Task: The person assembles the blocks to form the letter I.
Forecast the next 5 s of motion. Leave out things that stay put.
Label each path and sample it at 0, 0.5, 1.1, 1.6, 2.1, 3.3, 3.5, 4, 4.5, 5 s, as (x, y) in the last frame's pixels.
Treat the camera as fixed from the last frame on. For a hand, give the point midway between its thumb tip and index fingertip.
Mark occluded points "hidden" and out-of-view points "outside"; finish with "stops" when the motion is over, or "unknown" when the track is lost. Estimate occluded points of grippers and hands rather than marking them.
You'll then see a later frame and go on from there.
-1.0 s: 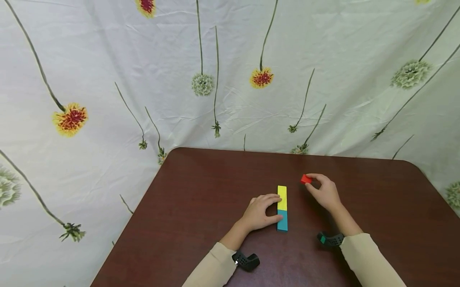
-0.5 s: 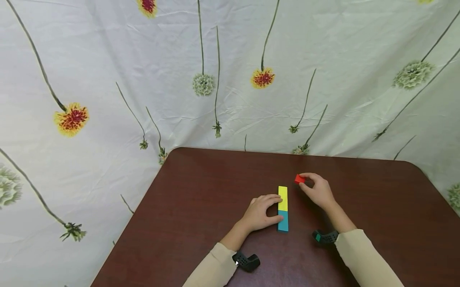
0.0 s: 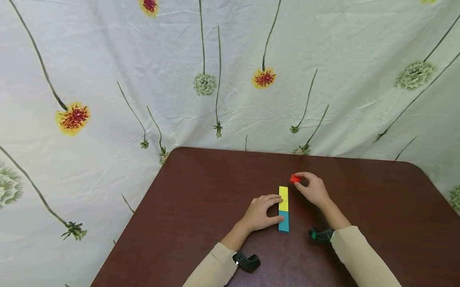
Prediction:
small red cube block: (295, 179) (290, 179) (285, 180) stops
right hand: (286, 179) (281, 178) (276, 178) (275, 179) (275, 179) (275, 179) (275, 179) (275, 178) (278, 177) (285, 179)

